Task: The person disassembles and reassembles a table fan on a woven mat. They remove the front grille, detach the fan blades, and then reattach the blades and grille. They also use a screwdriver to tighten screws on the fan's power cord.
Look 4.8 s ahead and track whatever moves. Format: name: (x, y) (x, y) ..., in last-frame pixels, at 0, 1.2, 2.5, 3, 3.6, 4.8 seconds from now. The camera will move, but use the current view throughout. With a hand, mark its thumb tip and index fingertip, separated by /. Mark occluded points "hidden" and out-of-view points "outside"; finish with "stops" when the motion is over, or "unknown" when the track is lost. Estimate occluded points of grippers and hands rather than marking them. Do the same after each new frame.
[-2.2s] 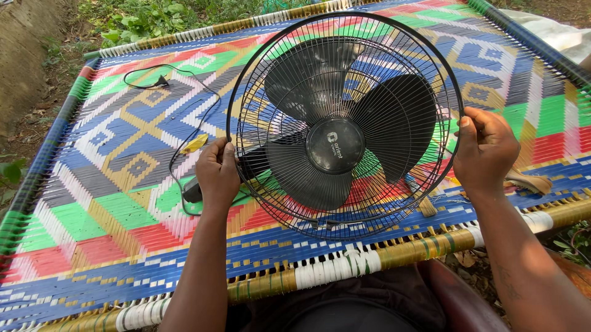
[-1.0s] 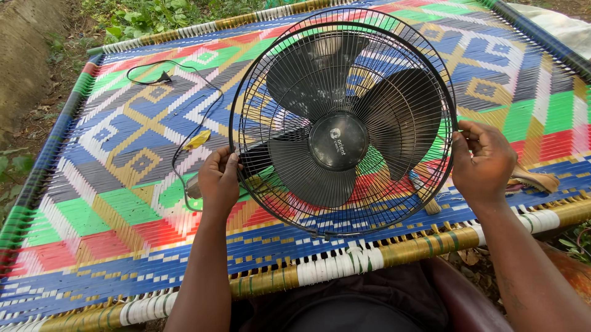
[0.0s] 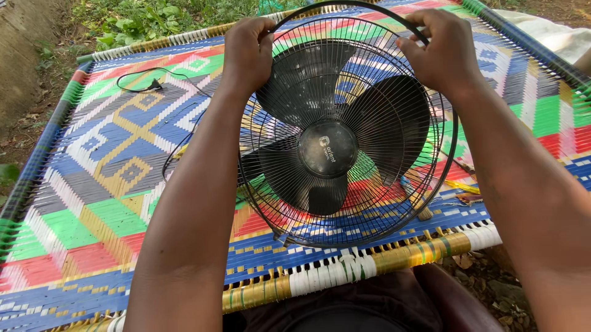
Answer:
black wire front fan grille: (330, 143) (330, 143) (330, 143) (330, 143) (331, 153) (332, 157)
black plastic grille rim ring: (348, 123) (344, 127) (341, 142) stops
left hand: (271, 34)/(273, 27) (266, 48)/(268, 41) (266, 60)/(269, 53) (267, 60)/(269, 54) (261, 68)/(264, 57) (230, 151)/(227, 140)
right hand: (402, 41)/(411, 23) (392, 28)/(389, 20) (383, 38)/(379, 31) (381, 37)/(378, 31) (388, 45)/(384, 31) (444, 117)/(447, 104)

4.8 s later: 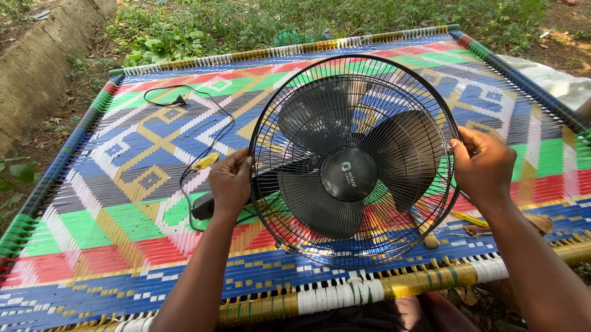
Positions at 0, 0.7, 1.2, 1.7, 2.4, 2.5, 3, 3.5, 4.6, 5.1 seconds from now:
black wire front fan grille: (349, 170) (354, 168) (356, 166) (354, 162) (349, 154) (340, 153) (208, 163) (160, 218) stops
black plastic grille rim ring: (354, 157) (360, 155) (361, 165) (358, 156) (365, 152) (357, 149) (228, 162) (169, 225) (366, 130) (352, 149)
left hand: (249, 159)/(248, 148) (255, 191)/(259, 185) (265, 208)/(269, 199) (264, 208)/(266, 199) (253, 204)/(255, 193) (245, 200)/(246, 190) (127, 214)/(134, 204) (80, 270)/(87, 265) (275, 188)/(265, 187) (267, 203)/(258, 203)
right hand: (455, 141)/(457, 130) (462, 167)/(461, 170) (457, 193)/(448, 192) (460, 186)/(445, 180) (475, 183)/(467, 173) (469, 180)/(460, 170) (328, 196)/(324, 182) (247, 220)/(249, 223) (461, 155)/(462, 144) (452, 167)/(452, 165)

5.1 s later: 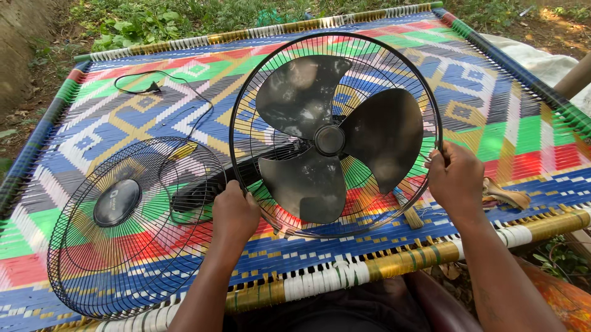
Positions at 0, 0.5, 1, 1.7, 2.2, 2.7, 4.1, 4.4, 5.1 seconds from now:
left hand: (251, 193)/(241, 193) (250, 191)/(243, 182) (248, 188)/(248, 179) (245, 191)/(246, 177) (247, 191)/(247, 176) (248, 187)/(244, 173) (250, 179)/(245, 174) (247, 157)/(239, 159) (241, 144)/(236, 143)
right hand: (434, 150)/(434, 148) (429, 151)/(427, 144) (430, 150)/(431, 151) (429, 150)/(431, 149) (428, 151)/(430, 150) (432, 150)/(434, 141) (431, 150)/(433, 143) (432, 150)/(433, 142) (435, 137)/(434, 134)

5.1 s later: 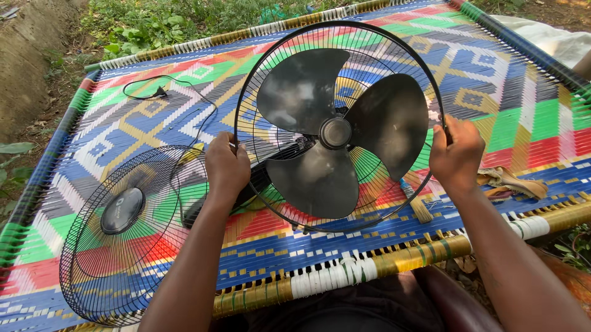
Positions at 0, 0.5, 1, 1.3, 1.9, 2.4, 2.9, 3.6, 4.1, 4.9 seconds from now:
black plastic grille rim ring: (340, 126) (335, 117) stops
black three-blade fan body: (335, 132) (331, 116) (331, 117) (335, 118) (333, 119) stops
small yellow screwdriver: hidden hidden hidden (451, 186) (450, 186) (421, 211) (346, 237) stops
left hand: (242, 146)/(237, 146) (266, 170)/(247, 163) (304, 201)/(313, 211) (306, 203)/(314, 210) (303, 208)/(312, 213) (302, 200)/(310, 207) (301, 205)/(312, 211) stops
right hand: (438, 129)/(437, 126) (430, 93)/(432, 99) (429, 96)/(429, 97) (425, 100)/(435, 90) (452, 187)/(453, 175) (434, 219)/(423, 208) (350, 243)/(344, 229) stops

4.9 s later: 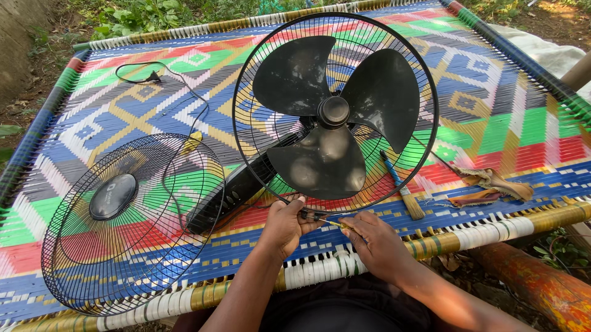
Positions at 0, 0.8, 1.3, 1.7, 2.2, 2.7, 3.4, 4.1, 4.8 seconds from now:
black plastic grille rim ring: (335, 113) (335, 113) (336, 113) (336, 113) (336, 113) (335, 120) (333, 123) (332, 124) (331, 127)
right hand: (346, 233)/(341, 219) (344, 233)/(348, 225) (342, 235)/(352, 228) (342, 228)/(348, 233) (343, 229)/(347, 229) (344, 229)/(348, 229) (337, 237)/(350, 220) (341, 232)/(346, 229) (342, 229)/(350, 232)

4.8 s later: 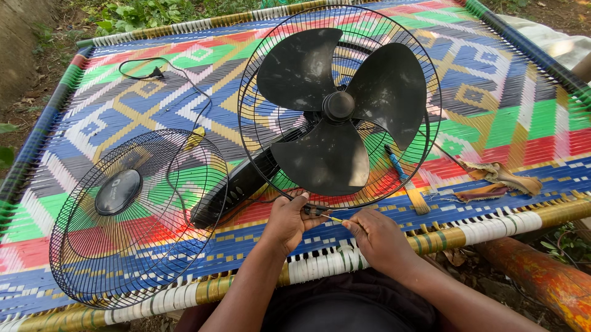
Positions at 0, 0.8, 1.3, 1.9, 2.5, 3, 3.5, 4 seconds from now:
black plastic grille rim ring: (334, 123) (336, 122) (335, 123) (335, 127) (334, 128) (333, 129) (337, 143) (335, 151)
black three-blade fan body: (339, 105) (339, 105) (339, 105) (339, 105) (339, 105) (339, 105) (352, 117) (347, 118)
small yellow screwdriver: (344, 221) (349, 226) (350, 226) (350, 224) (342, 223) (341, 222) (393, 212) (451, 154)
left hand: (305, 192)/(314, 199) (307, 194)/(316, 199) (307, 194)/(315, 198) (306, 195)/(313, 199) (306, 194)/(316, 200) (306, 193)/(314, 199) (316, 194)/(315, 202) (283, 180)/(270, 181)
right hand: (345, 225)/(353, 228) (341, 234)/(351, 223) (342, 232)/(355, 225) (343, 227)/(352, 227) (343, 221)/(354, 231) (344, 224)/(352, 232) (398, 221)/(402, 218) (436, 159)/(434, 154)

